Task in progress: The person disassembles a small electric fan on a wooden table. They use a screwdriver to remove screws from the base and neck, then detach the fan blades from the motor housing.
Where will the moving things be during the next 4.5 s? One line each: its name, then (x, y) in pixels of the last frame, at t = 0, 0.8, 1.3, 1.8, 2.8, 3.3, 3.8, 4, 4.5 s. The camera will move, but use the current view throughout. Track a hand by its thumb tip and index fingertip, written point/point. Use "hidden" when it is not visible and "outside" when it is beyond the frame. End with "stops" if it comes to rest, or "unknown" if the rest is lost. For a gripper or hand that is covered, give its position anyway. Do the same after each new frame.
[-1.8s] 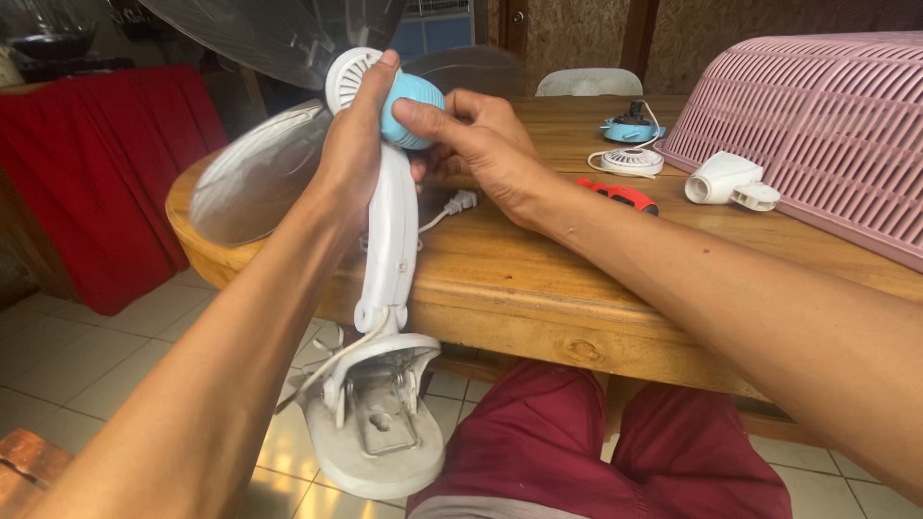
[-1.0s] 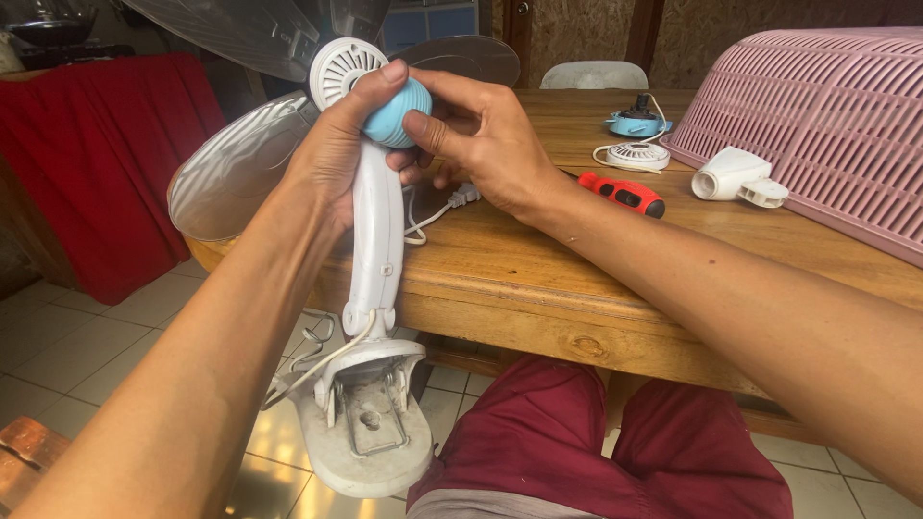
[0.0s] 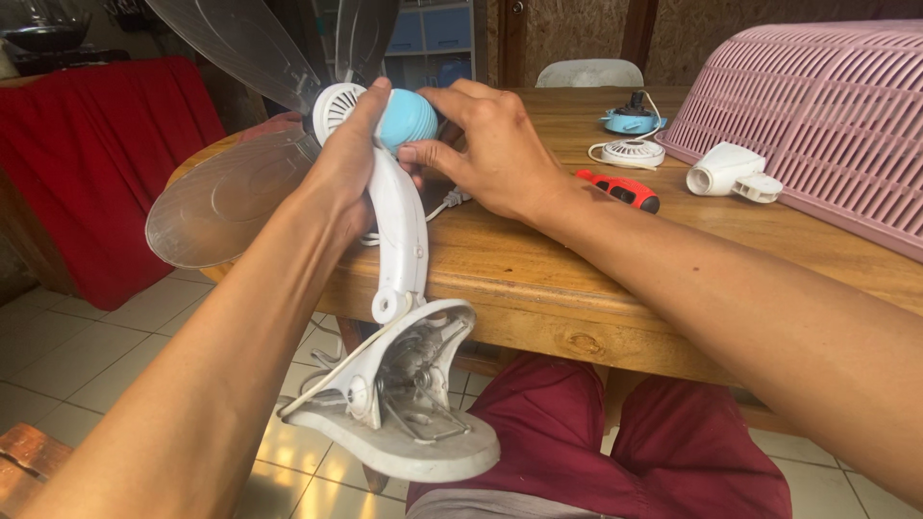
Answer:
white clip fan with blue motor cap: (399, 223) (406, 221) (373, 179) (365, 112) (388, 88) (397, 78) (388, 90) (385, 98) (392, 91)
left hand: (383, 82)/(411, 122) (360, 83)/(410, 106) (337, 5)/(382, 36) outside outside/(416, 4) (397, 17)/(402, 22) unknown
right hand: (405, 156)/(411, 105) (402, 159)/(416, 107) (403, 123)/(409, 201) (421, 101)/(356, 154) (411, 97)/(386, 134) (417, 105)/(404, 116) (398, 136)/(385, 153) (387, 148)/(380, 154) (407, 136)/(393, 138)

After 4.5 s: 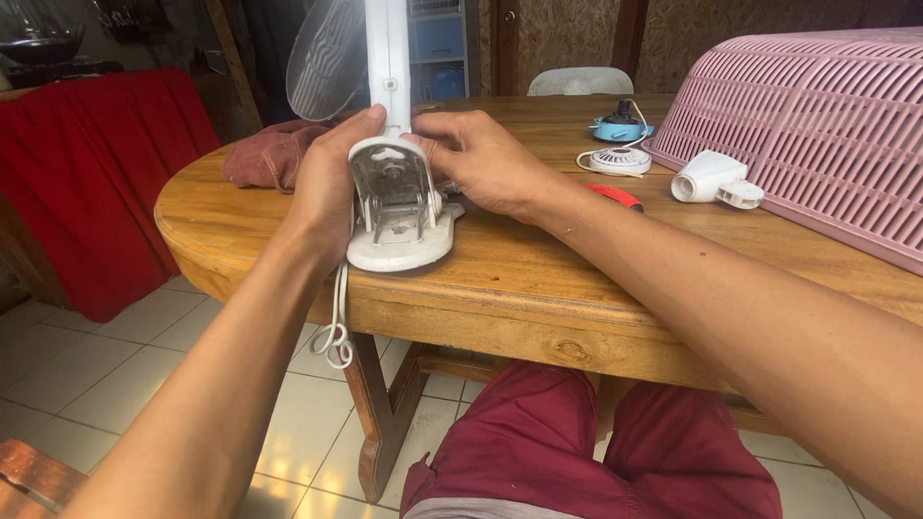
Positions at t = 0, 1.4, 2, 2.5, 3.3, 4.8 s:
left hand: (370, 104)/(409, 117) (370, 146)/(369, 135) outside/(412, 17) outside/(409, 3) outside/(397, 0) outside/(400, 6)
right hand: (404, 143)/(390, 144) (402, 145)/(387, 146) (399, 150)/(386, 161) (393, 144)/(379, 188) (405, 126)/(390, 158) (412, 130)/(392, 156)

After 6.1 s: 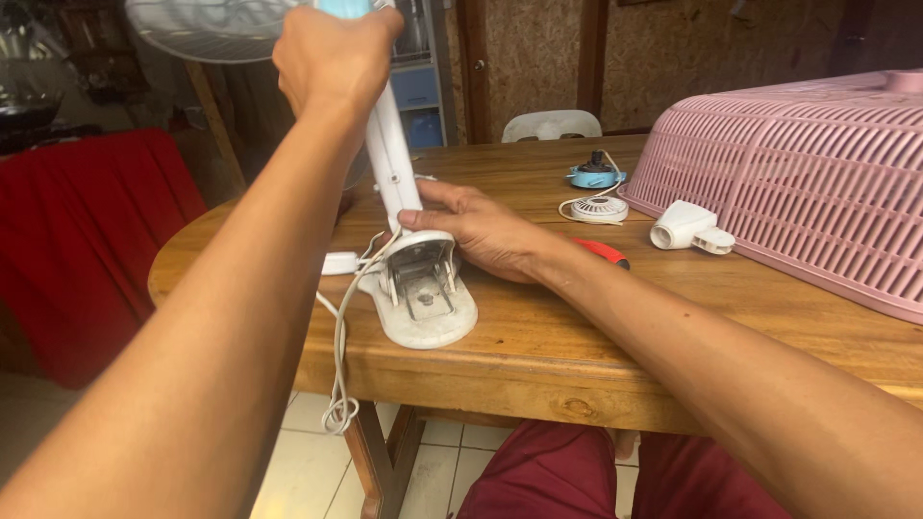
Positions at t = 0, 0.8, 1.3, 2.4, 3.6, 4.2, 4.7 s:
white clip fan with blue motor cap: (389, 159) (387, 145) (368, 130) (372, 184) (397, 197) stops
thin metal flat-tip screwdriver: hidden hidden hidden hidden hidden (485, 143) (475, 174)
left hand: (387, 14)/(336, 31) (420, 130)/(365, 139) (371, 91)/(384, 113) (366, 171)/(369, 195) (391, 232)/(371, 207) (349, 246)/(355, 245) (360, 254)/(363, 241)
right hand: (401, 217)/(382, 188) (407, 205)/(386, 205) (430, 172)/(432, 162) (413, 245)/(422, 215) (542, 229)/(544, 228) (496, 169)/(505, 170) (484, 189)/(496, 206)

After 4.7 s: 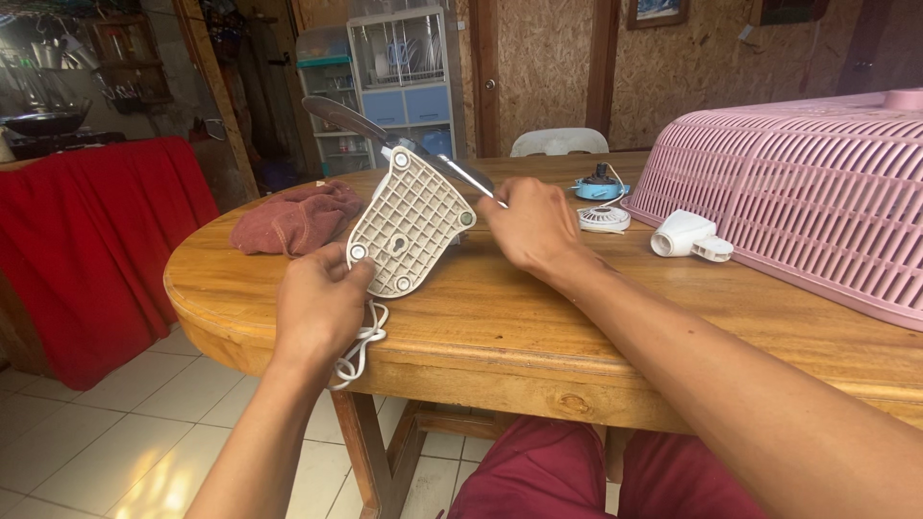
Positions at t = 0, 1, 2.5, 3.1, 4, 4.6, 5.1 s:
thin metal flat-tip screwdriver: (480, 187) (460, 222) (500, 224) (450, 221) (454, 209) (461, 190) (456, 195)
left hand: (371, 262)/(373, 250) (368, 269)/(363, 256) (485, 245)/(479, 250) (445, 217)/(448, 222) (443, 218)/(451, 224) (441, 210)/(435, 206) (381, 173)/(375, 169)
right hand: (489, 201)/(500, 218) (482, 233)/(482, 231) (511, 237)/(532, 235) (456, 230)/(460, 222) (457, 222)/(461, 213) (451, 202)/(453, 202) (455, 208)/(467, 218)

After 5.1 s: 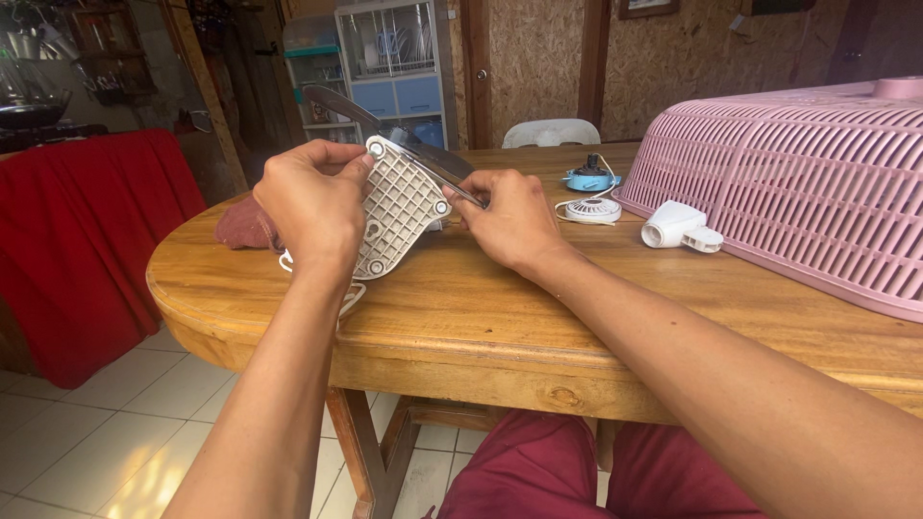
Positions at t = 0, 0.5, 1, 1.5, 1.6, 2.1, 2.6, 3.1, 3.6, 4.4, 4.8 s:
thin metal flat-tip screwdriver: (446, 180) (450, 191) (447, 195) (446, 198) (447, 197) (447, 200) (445, 199) (442, 199) (442, 198) (450, 182) (453, 187)
left hand: (368, 157)/(361, 152) (369, 173)/(363, 168) (375, 151)/(368, 144) (375, 150)/(372, 153) (376, 148)/(372, 152) (377, 154)/(373, 155) (377, 148)/(369, 136) (382, 146)/(377, 139) (391, 152)/(378, 146) (381, 146)/(383, 138) (381, 148)/(368, 135)
right hand: (444, 194)/(457, 204) (443, 197)/(456, 208) (441, 203)/(454, 219) (440, 207)/(453, 220) (441, 206)/(453, 221) (439, 208)/(454, 223) (439, 209)/(455, 225) (439, 209)/(454, 225) (440, 206)/(453, 222) (456, 196)/(467, 202) (458, 201)/(465, 198)

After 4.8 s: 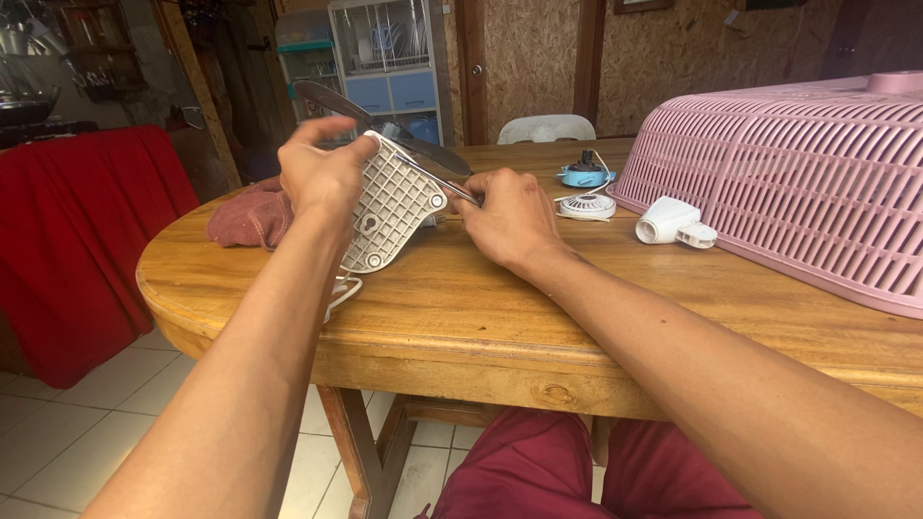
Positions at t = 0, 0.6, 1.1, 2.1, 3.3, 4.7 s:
white clip fan with blue motor cap: (382, 190) (386, 188) (379, 189) (410, 198) stops
thin metal flat-tip screwdriver: (446, 185) (449, 187) (473, 191) (488, 145) hidden hidden
left hand: (373, 145)/(360, 132) (383, 174)/(352, 131) (386, 199)/(372, 201) (350, 190)/(337, 193) (315, 144)/(346, 161) (258, 132)/(307, 138)
right hand: (451, 198)/(459, 196) (455, 200)/(465, 202) (458, 197)/(518, 229) (489, 174)/(517, 194) (530, 176)/(543, 205) (535, 174)/(539, 205)

